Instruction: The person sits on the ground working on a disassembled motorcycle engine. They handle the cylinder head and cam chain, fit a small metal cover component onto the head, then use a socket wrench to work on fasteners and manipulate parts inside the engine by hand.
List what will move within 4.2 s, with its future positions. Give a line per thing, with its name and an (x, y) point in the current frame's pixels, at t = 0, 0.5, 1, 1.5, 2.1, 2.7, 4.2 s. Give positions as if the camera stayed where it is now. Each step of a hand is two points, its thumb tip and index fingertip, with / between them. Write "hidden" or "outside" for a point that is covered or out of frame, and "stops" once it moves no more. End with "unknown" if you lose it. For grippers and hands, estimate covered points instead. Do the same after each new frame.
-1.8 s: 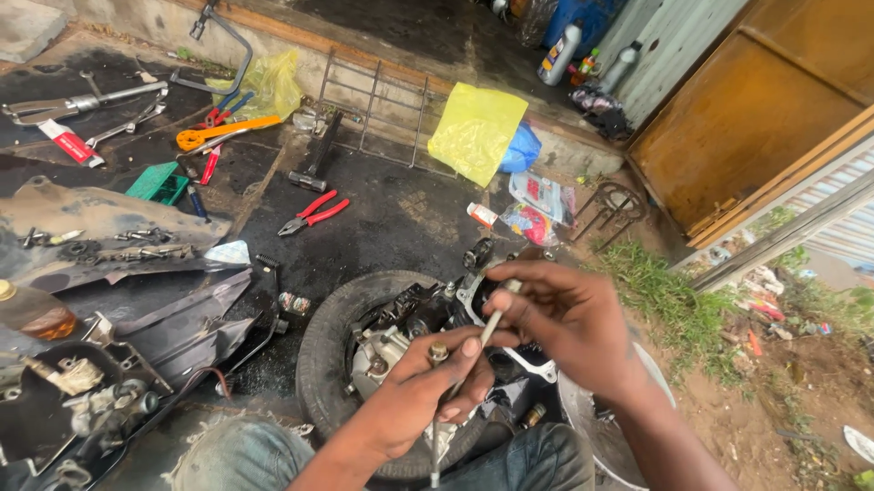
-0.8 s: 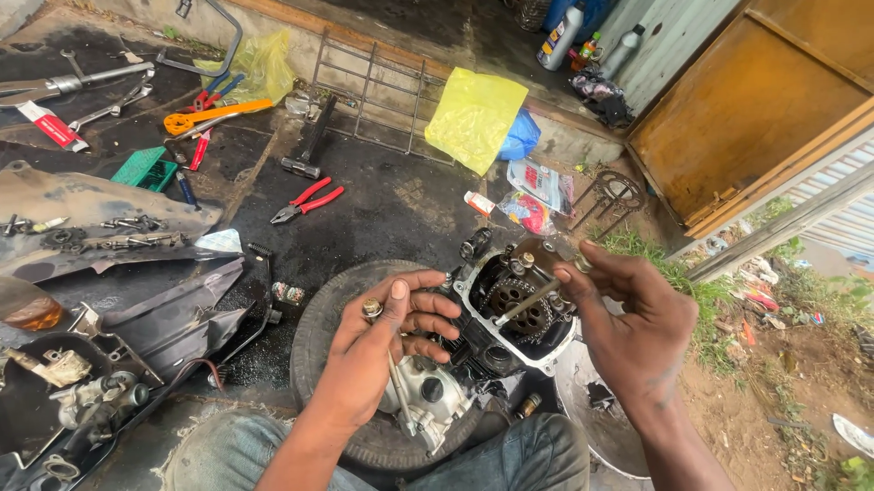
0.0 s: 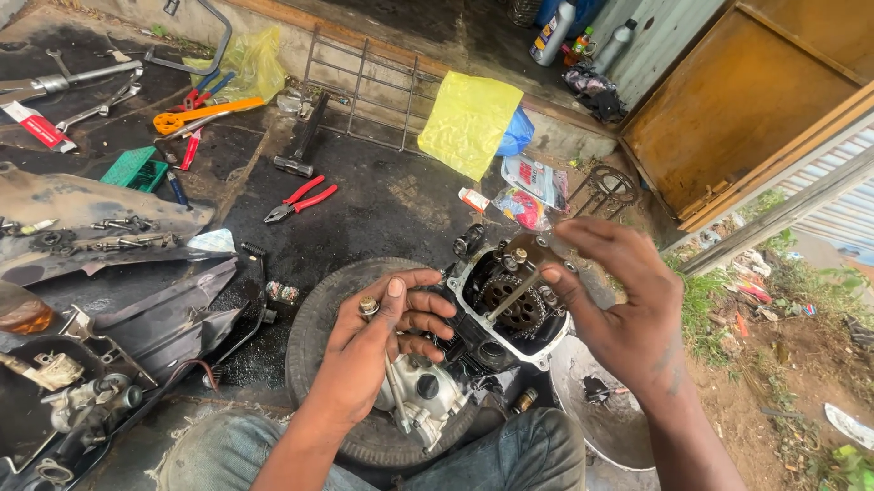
long steel flange bolt: (519, 292) (498, 313) (490, 303) (493, 307) stops
long steel flange bolt: (391, 371) (395, 326) (437, 341) (449, 332) (455, 324) (446, 321) (450, 332)
left hand: (396, 280)/(437, 281) (432, 300)/(458, 296) (491, 323)/(482, 289) (488, 314)/(492, 289) (504, 311)/(494, 290) (501, 317)/(497, 294) (502, 319)/(497, 288)
right hand: (546, 274)/(558, 239) (578, 282)/(579, 262) (568, 353)/(565, 353) (534, 356)/(533, 354) (523, 358)/(521, 356) (521, 360)/(519, 358) (510, 366)/(508, 361)

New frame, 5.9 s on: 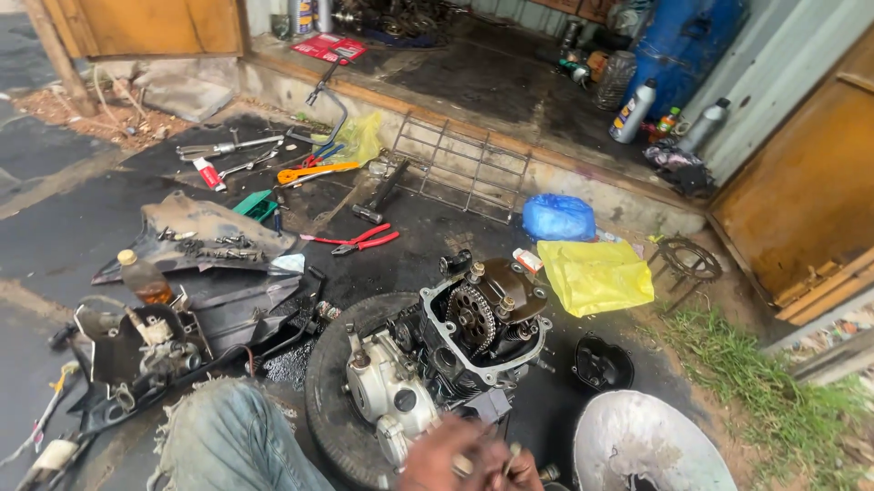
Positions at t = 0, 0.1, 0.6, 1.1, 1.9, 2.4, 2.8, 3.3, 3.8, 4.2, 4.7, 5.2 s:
long steel flange bolt: (509, 461) (524, 443) (530, 445) (529, 446) (530, 448) (528, 446) (530, 443) (537, 441) (534, 447) (534, 441) (530, 447) (528, 446)
long steel flange bolt: (460, 468) (431, 414) (401, 374) stops
left hand: (501, 445)/(494, 426) (479, 391)/(464, 362) (460, 336)/(454, 312) (455, 339)/(451, 316) (459, 337)/(450, 315) (453, 341)/(449, 314) (451, 345)/(449, 313) (461, 338)/(452, 312) stops
right hand: (495, 475)/(491, 472) (504, 458)/(496, 455) (513, 432)/(502, 425) (511, 430)/(502, 425) (511, 427)/(504, 429) (511, 427)/(504, 427) (511, 427)/(503, 425) (514, 423)/(506, 421) (522, 423)/(509, 427) stops

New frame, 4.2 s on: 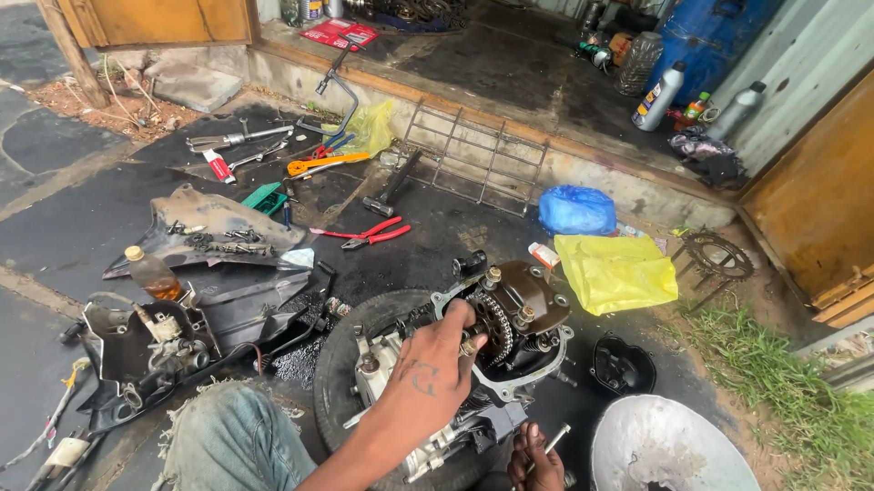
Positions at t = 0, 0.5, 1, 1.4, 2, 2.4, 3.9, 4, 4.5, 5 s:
left hand: (480, 342)/(468, 322) (481, 345)/(467, 323) (480, 344)/(466, 323) (481, 342)/(467, 320) (477, 345)/(465, 323) (476, 345)/(465, 319) (464, 350)/(465, 321) (464, 348)/(465, 321) (474, 348)/(466, 320) (472, 344)/(467, 318)

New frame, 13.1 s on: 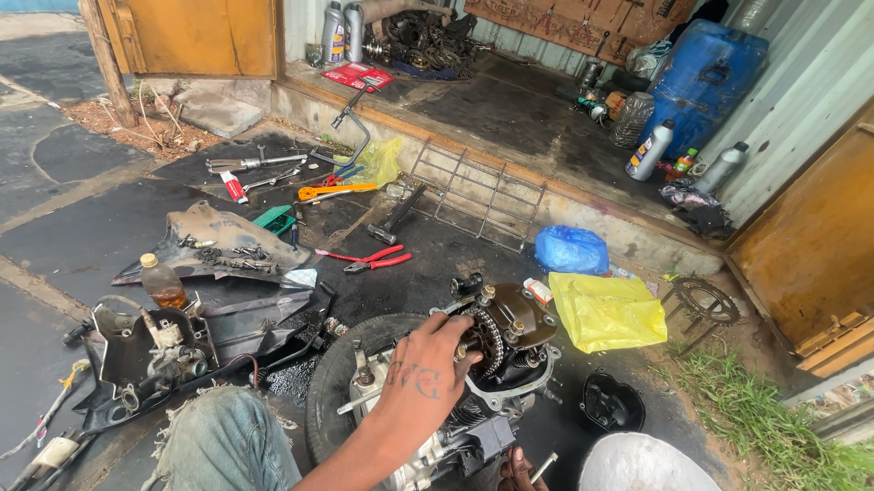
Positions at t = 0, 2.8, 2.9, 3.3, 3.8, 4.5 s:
left hand: (473, 358)/(469, 327) (469, 361)/(469, 344) stops

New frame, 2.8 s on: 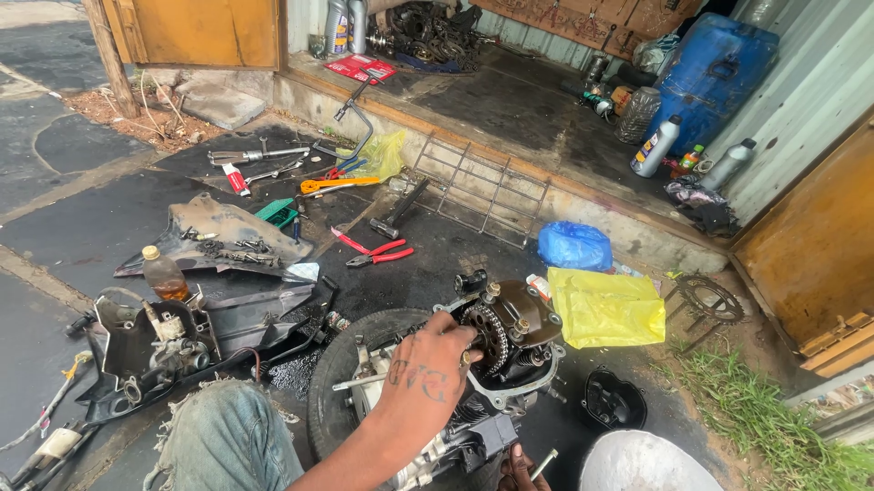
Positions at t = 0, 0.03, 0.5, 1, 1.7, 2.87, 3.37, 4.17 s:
long steel flange bolt: hidden hidden hidden hidden (540, 472) (542, 475) (542, 476) (449, 490)
long steel flange bolt: (399, 374) (399, 374) (398, 373) (399, 378) (402, 374) (408, 378) (405, 382) (389, 480)
left hand: (471, 358)/(471, 342) (470, 359)/(471, 341) (470, 354)/(468, 342) (469, 355)/(468, 344) (469, 354)/(468, 347) (487, 357)/(474, 312) (481, 365)/(467, 332) (438, 481)/(435, 455)

